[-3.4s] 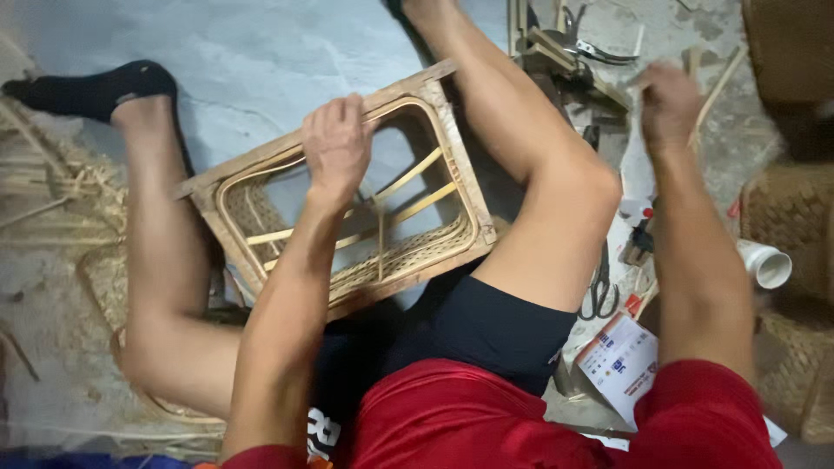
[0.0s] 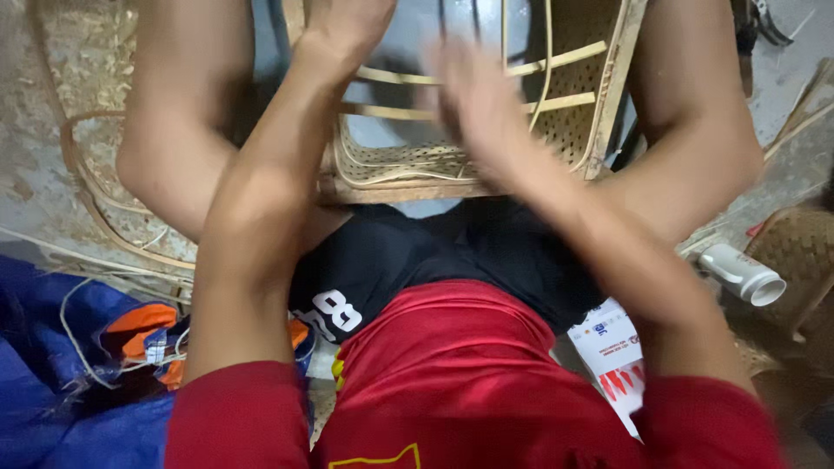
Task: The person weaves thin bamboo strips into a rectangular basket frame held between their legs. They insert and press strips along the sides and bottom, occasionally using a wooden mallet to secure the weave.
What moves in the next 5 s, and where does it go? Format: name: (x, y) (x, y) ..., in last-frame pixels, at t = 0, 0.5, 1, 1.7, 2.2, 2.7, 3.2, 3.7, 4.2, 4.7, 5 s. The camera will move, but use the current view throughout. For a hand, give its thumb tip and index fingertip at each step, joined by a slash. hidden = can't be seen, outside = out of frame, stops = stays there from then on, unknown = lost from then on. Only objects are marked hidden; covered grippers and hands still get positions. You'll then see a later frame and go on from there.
woven bamboo basket in wooden frame: hidden (479, 78) (455, 82) (463, 73) (457, 72) (430, 80) (477, 83) (460, 79) (464, 84) (449, 89) (429, 81)
right hand: (441, 84)/(436, 52) (426, 184)/(415, 152) (419, 198)/(406, 167) (420, 191)/(410, 169) (424, 187)/(417, 173) (457, 236)/(445, 217) (436, 198)/(422, 170) (453, 197)/(445, 162) (429, 196)/(426, 175) (697, 165)/(716, 132) outside

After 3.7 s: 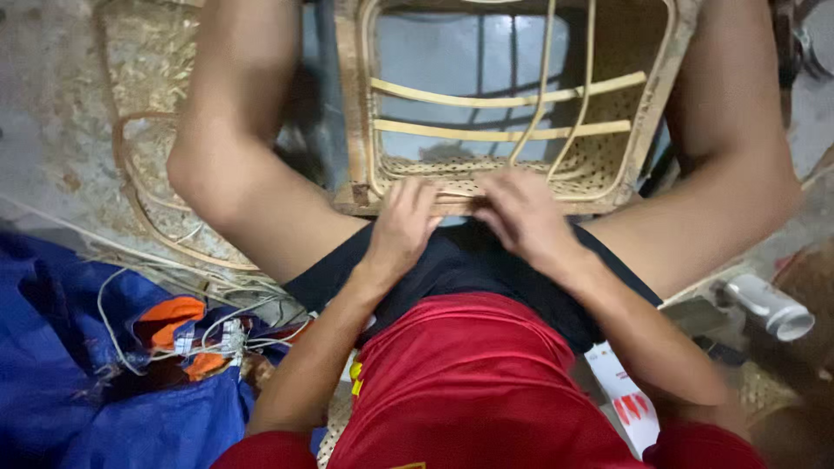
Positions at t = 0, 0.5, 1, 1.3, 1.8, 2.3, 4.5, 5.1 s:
woven bamboo basket in wooden frame: (506, 98) (508, 100) (490, 102) (468, 91) (448, 86) (492, 90) (526, 88) (471, 80)
thin bamboo strip: hidden hidden hidden outside outside hidden (558, 66) (538, 75)
left hand: (445, 217)/(442, 181) (435, 212)/(435, 192) (436, 209)/(432, 196) (426, 212)/(417, 202) (404, 211)/(396, 199) (449, 206)/(447, 182) (469, 1)/outside (464, 185)/(457, 173)
right hand: (484, 215)/(481, 180) (458, 209)/(458, 189) (744, 215)/(769, 184) outside (831, 196)/(824, 205) outside/(830, 126) (612, 83)/(645, 43) (808, 161)/(803, 155)

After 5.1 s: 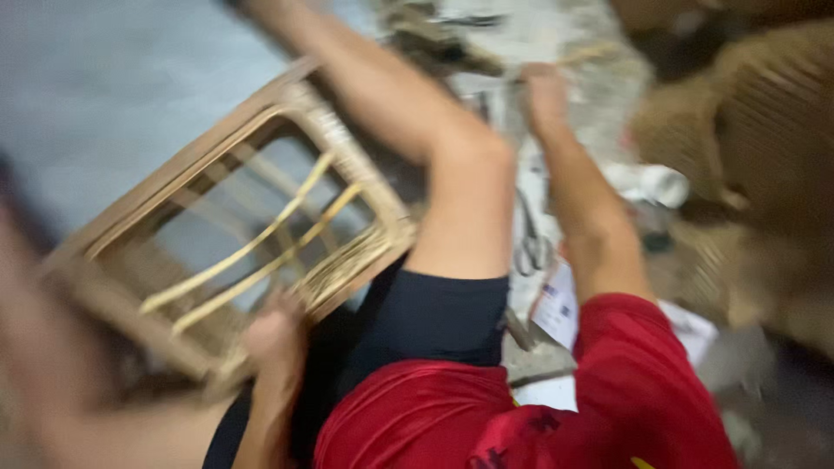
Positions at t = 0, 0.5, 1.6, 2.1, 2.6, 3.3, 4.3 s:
woven bamboo basket in wooden frame: (235, 234) (257, 224) (220, 254) (238, 249) (254, 245) (248, 222) (253, 211)
thin bamboo strip: (580, 56) hidden (212, 266) (229, 262) (224, 276) (212, 237) (221, 245)
left hand: (297, 304)/(286, 299) (249, 345)/(233, 332) (201, 328)/(180, 318) unknown
right hand: (538, 79)/(534, 77) (468, 102)/(466, 101) (160, 235)/(149, 209) (176, 230)/(163, 205) (167, 249)/(141, 220) (528, 164)/(528, 159) (518, 88)/(523, 88)

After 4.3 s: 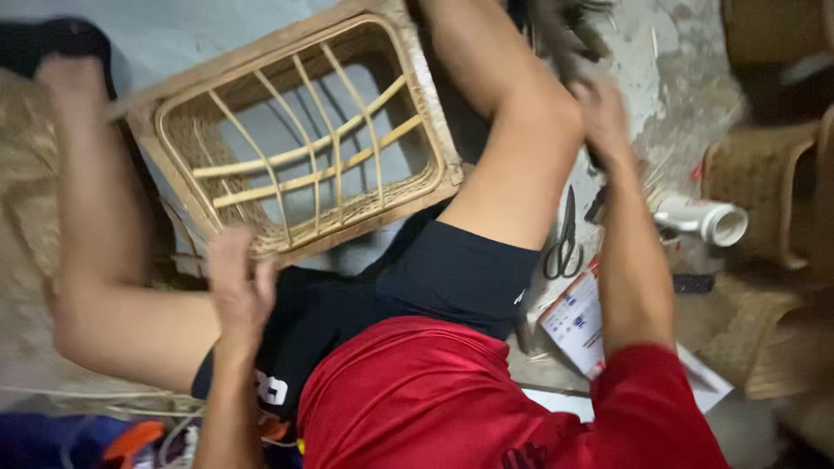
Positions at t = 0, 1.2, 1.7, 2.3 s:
woven bamboo basket in wooden frame: (297, 137) (284, 147) (279, 154) (285, 159)
dark wooden mallet bar: (566, 63) (409, 269) (343, 327) (271, 331)
left hand: (272, 256)/(244, 229) (228, 237)/(179, 201) (230, 245)/(174, 208) (240, 243)/(189, 206)
right hand: (592, 83)/(597, 85) (361, 256)/(348, 242) (304, 305)/(277, 281) (254, 316)/(231, 308)

